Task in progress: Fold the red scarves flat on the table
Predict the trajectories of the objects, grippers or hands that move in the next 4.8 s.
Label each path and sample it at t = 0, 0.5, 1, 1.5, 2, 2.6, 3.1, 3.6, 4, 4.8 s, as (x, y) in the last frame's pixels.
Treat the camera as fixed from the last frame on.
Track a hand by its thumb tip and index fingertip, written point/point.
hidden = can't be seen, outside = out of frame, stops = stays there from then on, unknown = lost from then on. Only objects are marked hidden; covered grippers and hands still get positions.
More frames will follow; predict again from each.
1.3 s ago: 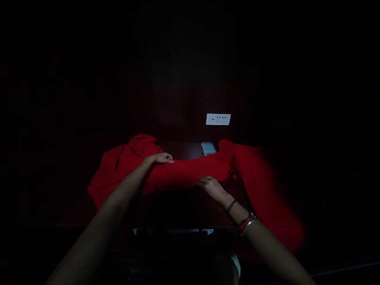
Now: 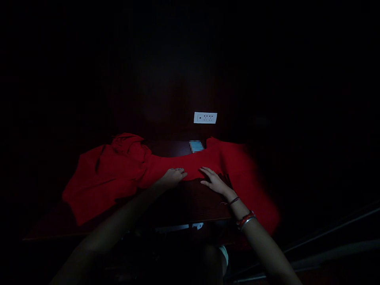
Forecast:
long red scarf: (184, 165) (190, 162) (193, 163) (192, 163) (193, 164) (191, 164) (191, 166) (189, 166) (190, 166) (180, 168)
left hand: (180, 177)/(187, 175) (177, 171)/(187, 170) (187, 176)/(192, 168) (190, 177)/(194, 172) (191, 175)/(192, 175) (192, 179)/(195, 172) (187, 178)/(189, 170) (185, 177)/(182, 167) (182, 177)/(180, 167) (172, 164)/(168, 158)
right hand: (201, 181)/(199, 168) (206, 176)/(203, 170) (211, 172)/(205, 170) (209, 171)/(207, 171) (209, 171)/(208, 170) (208, 182)/(203, 177) (198, 181)/(198, 172) (194, 175)/(194, 167) (225, 163)/(226, 153) (188, 169)/(189, 162)

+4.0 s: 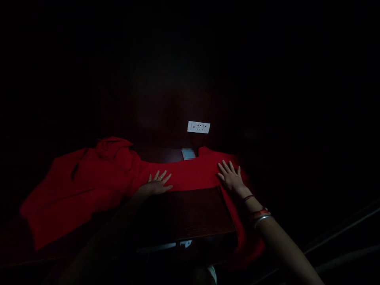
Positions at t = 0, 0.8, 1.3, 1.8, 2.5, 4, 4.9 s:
long red scarf: (181, 175) (170, 177) (160, 177) (153, 178) (154, 178) (156, 179) (159, 180)
left hand: (172, 187)/(170, 176) (162, 173)/(158, 166) (141, 196)/(146, 177) (116, 196)/(125, 188) (128, 193)/(138, 189) (135, 198)/(141, 197) (141, 198)/(144, 200)
right hand: (217, 173)/(218, 163) (179, 179)/(180, 171) (169, 185)/(169, 176) (168, 187)/(166, 176) (163, 190)/(164, 191) (164, 193)/(162, 194) (171, 194)/(164, 194)

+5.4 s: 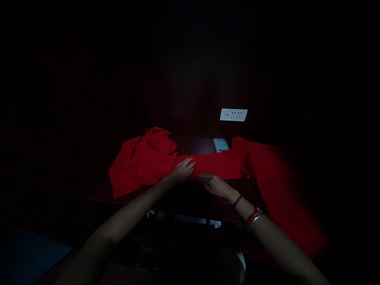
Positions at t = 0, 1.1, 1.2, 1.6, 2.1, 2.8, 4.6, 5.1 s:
long red scarf: (198, 165) (206, 167) (208, 166) (210, 165) (210, 165) (190, 166) (182, 169) (189, 170)
left hand: (191, 170)/(193, 164) (197, 168)/(195, 160) (195, 168)/(193, 160) (194, 167)/(194, 160) (193, 167)/(193, 161) (146, 164)/(138, 154) (119, 172)/(130, 158) (131, 152)/(135, 148)
right hand: (204, 184)/(196, 180) (215, 168)/(215, 161) (228, 166)/(226, 160) (237, 157)/(238, 146) (268, 156)/(271, 151) (202, 174)/(202, 166) (218, 177)/(209, 174) (205, 184)/(196, 183)

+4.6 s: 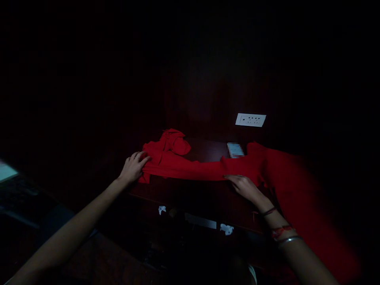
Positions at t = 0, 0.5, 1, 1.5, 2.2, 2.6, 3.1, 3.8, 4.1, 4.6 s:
long red scarf: (196, 170) (203, 171) (201, 171) (210, 169) (229, 179) (233, 178) (240, 158) (236, 155) (239, 172) (223, 175)
left hand: (140, 168)/(149, 156) (151, 151)/(155, 147) (179, 172)/(184, 167) (189, 176)/(191, 175) (258, 156)/(257, 152) (266, 156)/(266, 157) (253, 130)/(250, 135) (227, 140)/(222, 145) (220, 155)/(217, 156) (203, 144)/(196, 148)
right hand: (232, 181)/(223, 178) (219, 187)/(210, 185) (232, 172)/(224, 166) (229, 182)/(225, 170) (281, 154)/(276, 146) (273, 156)/(266, 152) (296, 158)/(293, 160) (363, 138)/(354, 142) outside outside/(371, 171)

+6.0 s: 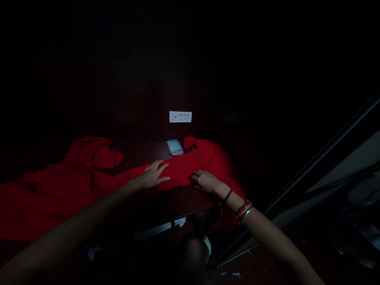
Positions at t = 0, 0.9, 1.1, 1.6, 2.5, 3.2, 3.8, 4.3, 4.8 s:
long red scarf: (172, 173) (172, 168) (175, 169) (164, 173) (162, 175) (157, 175) (154, 174) (151, 173) (183, 157)
left hand: (167, 177)/(167, 164) (148, 176)/(157, 171) (171, 184)/(176, 173) (181, 172)/(184, 168) (189, 174)/(189, 169) (182, 165)/(186, 163) (180, 161)/(184, 159) (179, 165)/(184, 161) (166, 153)/(169, 148)

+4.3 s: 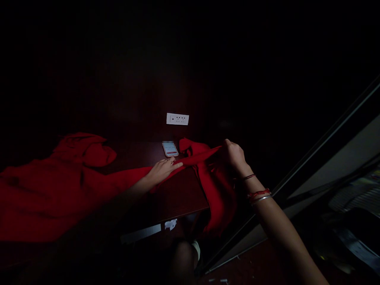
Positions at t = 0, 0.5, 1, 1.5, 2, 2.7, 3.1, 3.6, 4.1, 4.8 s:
long red scarf: (144, 173) (177, 159) (168, 156) (167, 146) (162, 176) (165, 176) (164, 176) (160, 176) (159, 175) (172, 158)
left hand: (173, 166)/(178, 163) (161, 154)/(164, 149) (151, 151)/(152, 153) (138, 132)/(139, 132) unknown
right hand: (226, 148)/(223, 146) (240, 144)/(236, 144) (238, 145)/(234, 146) (230, 135)/(227, 135) (227, 171)/(223, 171) (205, 165)/(209, 156) (196, 174)/(194, 167) (182, 184)/(180, 185) (174, 185)/(171, 185) (211, 157)/(206, 156)

